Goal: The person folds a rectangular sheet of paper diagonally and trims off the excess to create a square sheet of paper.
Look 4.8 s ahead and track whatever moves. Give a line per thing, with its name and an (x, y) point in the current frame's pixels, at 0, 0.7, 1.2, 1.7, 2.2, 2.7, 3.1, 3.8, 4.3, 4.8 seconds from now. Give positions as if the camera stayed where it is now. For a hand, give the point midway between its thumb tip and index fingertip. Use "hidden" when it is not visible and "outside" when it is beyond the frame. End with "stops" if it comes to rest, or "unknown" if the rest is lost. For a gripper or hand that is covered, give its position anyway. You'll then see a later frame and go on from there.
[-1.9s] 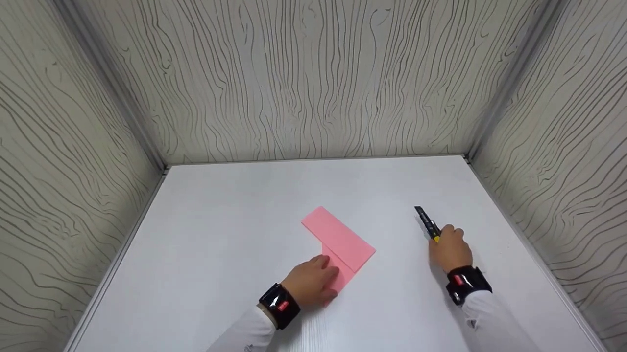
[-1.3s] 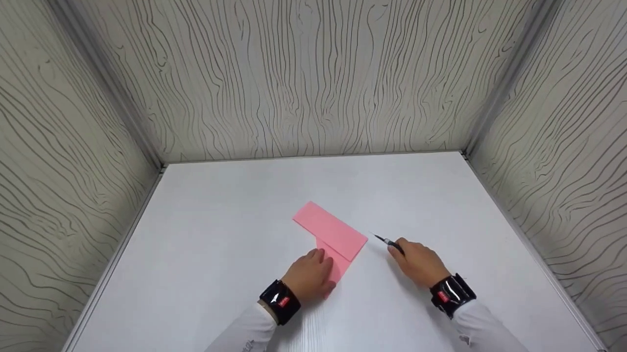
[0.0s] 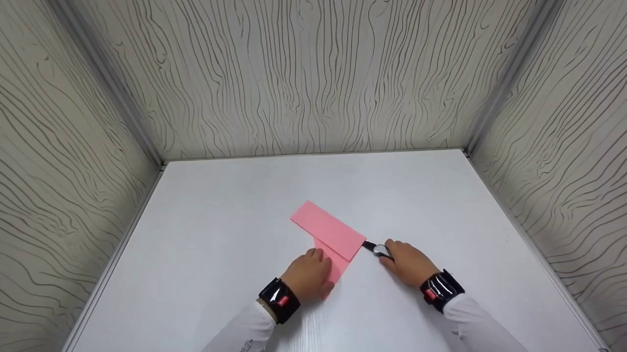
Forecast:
black and yellow utility knife: (383, 252) (379, 255) (381, 253) (382, 252) (383, 253) (380, 259) (373, 264) stops
left hand: (335, 285) (350, 272) (350, 277) (353, 277) (352, 279) (347, 282) (340, 267) (339, 261) stops
right hand: (391, 265) (388, 268) (388, 264) (389, 262) (390, 263) (387, 268) (380, 274) stops

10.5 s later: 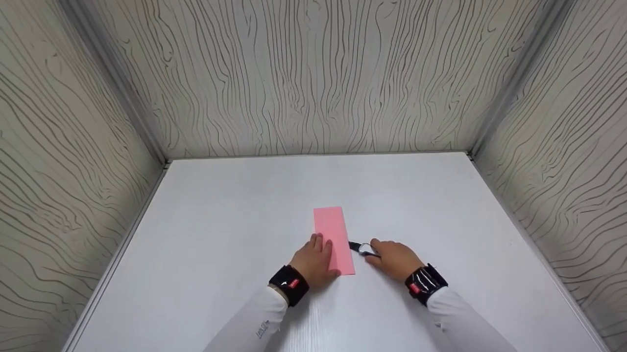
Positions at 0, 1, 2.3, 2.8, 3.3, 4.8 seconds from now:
pink paper sheet: (334, 242) (335, 241) (334, 248) (335, 254) stops

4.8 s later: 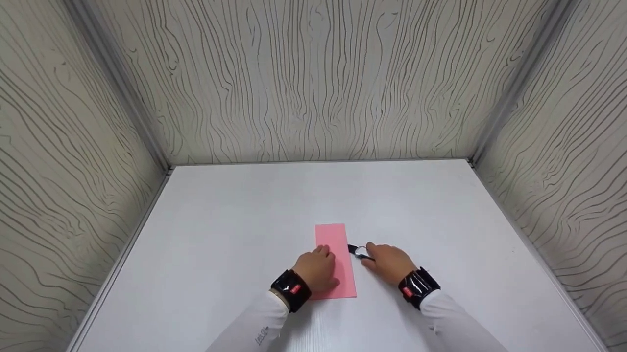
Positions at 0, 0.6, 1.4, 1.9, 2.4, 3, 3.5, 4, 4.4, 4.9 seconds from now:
black and yellow utility knife: (363, 253) (363, 252) (362, 247) (361, 245) (361, 248) (362, 248) (360, 245) (359, 242) stops
right hand: (374, 268) (374, 266) (372, 262) (371, 259) (372, 263) (372, 263) (371, 260) (370, 257) stops

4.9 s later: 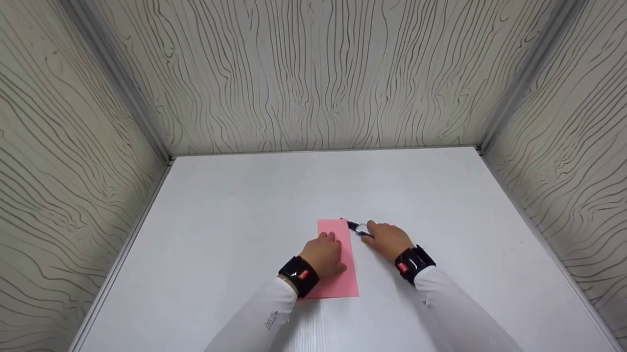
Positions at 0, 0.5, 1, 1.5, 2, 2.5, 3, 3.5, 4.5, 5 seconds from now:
pink paper sheet: (342, 260) (342, 260) (343, 260) (336, 261) (335, 263) (336, 257) (339, 248) stops
black and yellow utility knife: (363, 231) (367, 229) (406, 222) (432, 224) (446, 222) (455, 227) (459, 233) stops
narrow pink paper strip: hidden hidden hidden hidden hidden hidden hidden (340, 236) (377, 232) (391, 230)
left hand: (347, 265) (346, 266) (347, 266) (329, 290) (322, 299) (323, 291) (329, 283) (332, 278) stops
right hand: (373, 245) (378, 243) (419, 233) (441, 239) (454, 238) (466, 239) (424, 224) (350, 252) (380, 258) (389, 250)

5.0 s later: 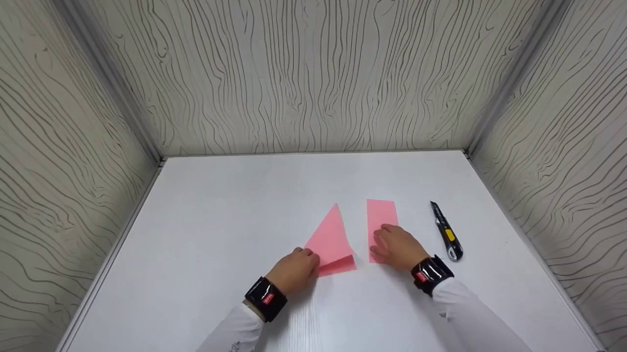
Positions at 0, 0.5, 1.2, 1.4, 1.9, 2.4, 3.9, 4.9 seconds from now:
pink paper sheet: (330, 246) (328, 246) (325, 244) (325, 237) (328, 232) (326, 226) (320, 242) (319, 237)
left hand: (322, 276) (323, 277) (312, 249) (309, 244) (325, 248) (306, 240) (314, 252) (325, 258)
right hand: (380, 250) (352, 256) (354, 251) (355, 242) (359, 239) (369, 241) (358, 260) (326, 253)

